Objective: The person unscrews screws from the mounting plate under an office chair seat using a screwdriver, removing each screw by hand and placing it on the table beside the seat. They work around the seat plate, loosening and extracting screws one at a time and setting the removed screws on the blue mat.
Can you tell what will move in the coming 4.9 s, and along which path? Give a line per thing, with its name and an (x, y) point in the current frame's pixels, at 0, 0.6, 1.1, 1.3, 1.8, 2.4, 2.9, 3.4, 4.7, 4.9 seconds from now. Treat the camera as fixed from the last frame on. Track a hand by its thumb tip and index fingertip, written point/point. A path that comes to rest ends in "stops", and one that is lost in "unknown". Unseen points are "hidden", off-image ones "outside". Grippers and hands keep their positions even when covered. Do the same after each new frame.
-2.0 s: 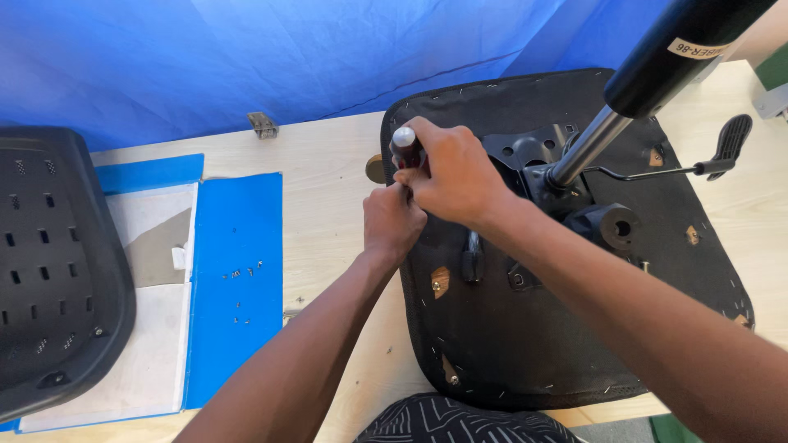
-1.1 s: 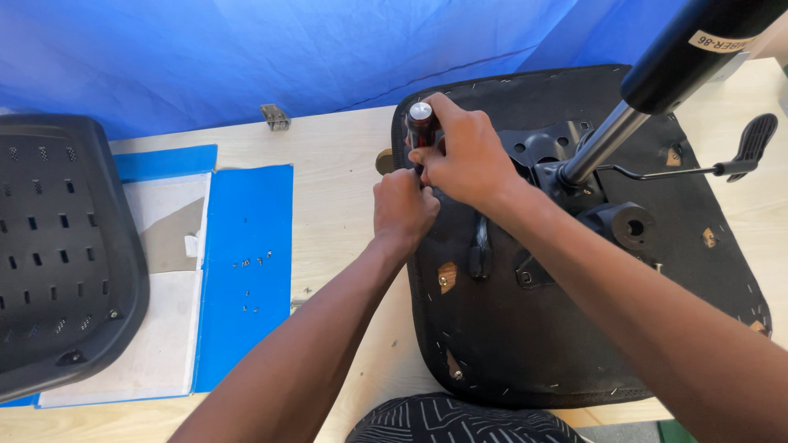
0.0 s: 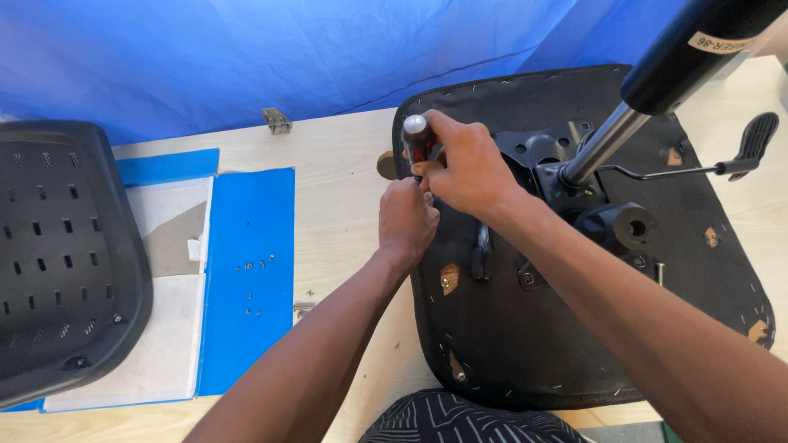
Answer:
red-handled screwdriver: (419, 150) (436, 145) (503, 172) (507, 216) (513, 215) (510, 233) stops
black-handled screwdriver: (483, 237) (483, 237) (483, 237) (483, 237) (483, 237) (437, 233) (403, 268) hidden hidden (350, 245)
left hand: (425, 196)/(422, 199) (428, 199)/(426, 197) (425, 201)/(428, 203) (420, 200)/(419, 203) (477, 215)/(458, 198) (468, 183)/(442, 159) (420, 174)/(419, 161) (429, 204)/(425, 198) stops
right hand: (419, 164)/(423, 143) (415, 150)/(452, 128) (484, 180)/(514, 177) (485, 193)/(513, 192) (503, 202)/(524, 184) (474, 198)/(493, 175) (479, 161)/(492, 130) (450, 154)/(462, 122) (400, 137)/(429, 113) (407, 117)/(437, 116)

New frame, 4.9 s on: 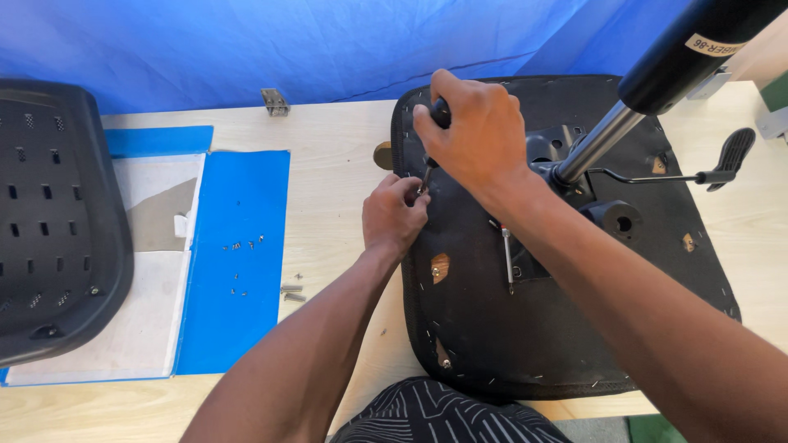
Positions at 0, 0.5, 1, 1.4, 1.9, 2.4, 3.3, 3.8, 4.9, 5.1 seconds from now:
black-handled screwdriver: (433, 145) (430, 143) (437, 144) (437, 137) (420, 134) (429, 137) (423, 131) (443, 123) (439, 132) (438, 134)
left hand: (427, 197)/(421, 185) (427, 181)/(425, 182) (406, 202)/(405, 189) (428, 191)/(422, 192) (426, 189)/(419, 196) (430, 190)/(421, 196) (426, 185)/(421, 186) (441, 191)/(426, 197) (433, 184)/(426, 181) (429, 183)/(424, 185)
right hand: (417, 104)/(446, 105) (422, 136)/(422, 105) (434, 129)/(433, 102) (425, 142)/(432, 107) (401, 125)/(430, 122) (423, 144)/(411, 104) (402, 149)/(409, 112) (422, 124)/(453, 98) (425, 137)/(442, 122) (422, 157)/(411, 106)

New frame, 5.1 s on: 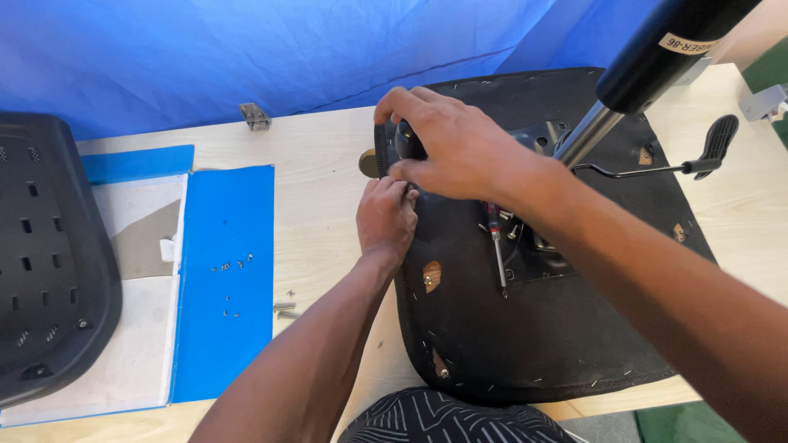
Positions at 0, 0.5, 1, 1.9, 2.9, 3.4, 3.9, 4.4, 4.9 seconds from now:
black-handled screwdriver: (409, 145) (408, 139) (403, 131) (416, 176) (426, 146) (426, 145) (413, 138) (411, 131) (410, 147)
right hand: (399, 166)/(383, 116) (397, 155)/(403, 119) (400, 143)/(393, 102) (411, 128)/(429, 119) (414, 139)/(446, 119) (432, 154)/(418, 120) (396, 150)/(411, 122) (385, 142)/(403, 112) (415, 166)/(405, 134)

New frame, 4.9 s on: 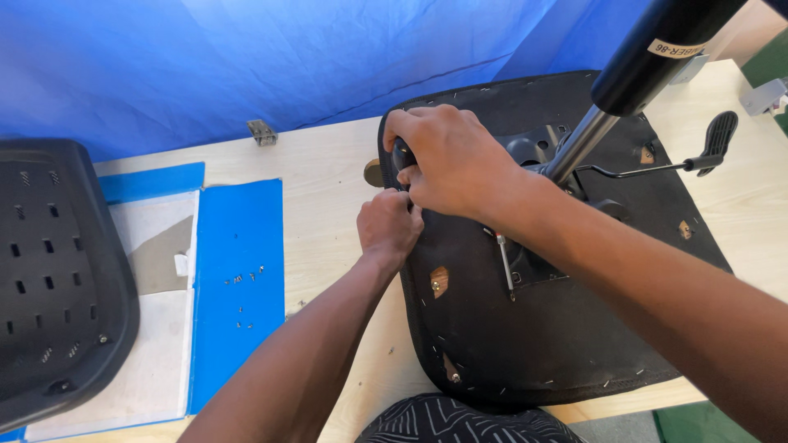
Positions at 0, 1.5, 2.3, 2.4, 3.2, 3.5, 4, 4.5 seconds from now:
black-handled screwdriver: (404, 158) (477, 171) (444, 238) (451, 240) (470, 275) (461, 282) (455, 284) (448, 282)
left hand: (418, 203)/(411, 208) (415, 209)/(414, 209) (442, 262)/(435, 261) (438, 273)/(429, 267) (431, 297)/(424, 288) (428, 293)/(426, 288) (432, 292)/(430, 289) (437, 290)/(431, 286)
right hand: (409, 176)/(398, 146) (460, 174)/(475, 151) (438, 213)/(452, 191) (449, 206)/(460, 184) (483, 256)/(488, 236) (465, 266)/(471, 244) (433, 288)/(441, 265) (423, 287)/(433, 265)

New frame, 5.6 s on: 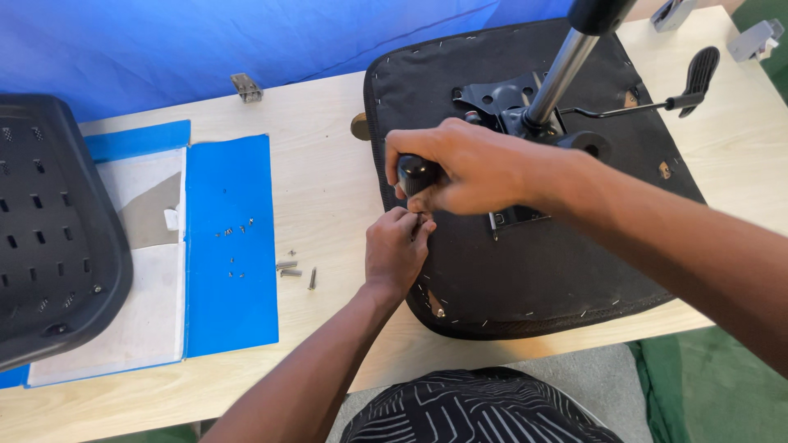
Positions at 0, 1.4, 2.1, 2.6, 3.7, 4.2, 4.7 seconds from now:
black-handled screwdriver: (416, 180) (442, 192) (408, 175) (416, 185) (415, 176) (425, 179) (445, 181)
left hand: (433, 224)/(423, 225) (430, 239)/(430, 231) (429, 235)/(430, 230) (423, 235)/(426, 233) (425, 237)/(425, 233) (418, 240)/(418, 233) (408, 247)/(394, 227)
right hand: (418, 211)/(403, 182) (444, 227)/(430, 228) (418, 209)/(409, 208) (412, 219)/(407, 214) (418, 210)/(408, 208) (414, 208)/(408, 202) (430, 192)/(426, 191)

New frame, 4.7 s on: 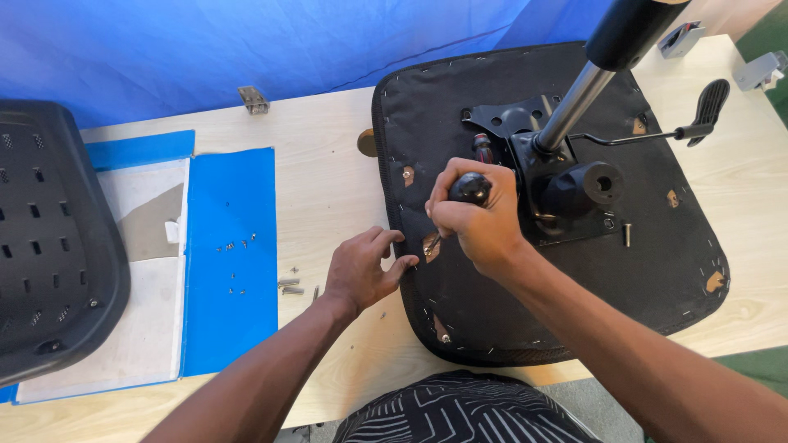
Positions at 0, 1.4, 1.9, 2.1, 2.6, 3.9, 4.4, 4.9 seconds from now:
black-handled screwdriver: (461, 202) (471, 220) (451, 206) (445, 206) (438, 193) (442, 211) (446, 223) (432, 215)
left hand: (414, 261)/(400, 240) (425, 256)/(417, 242) (421, 249)/(425, 241) (421, 248)/(424, 243) stops
right hand: (444, 212)/(440, 211) (486, 223)/(477, 216) (454, 213)/(453, 210) (447, 214)/(443, 212) (438, 222)/(429, 221) (425, 238)/(423, 230) (424, 232)/(424, 230) (441, 247)/(413, 243)

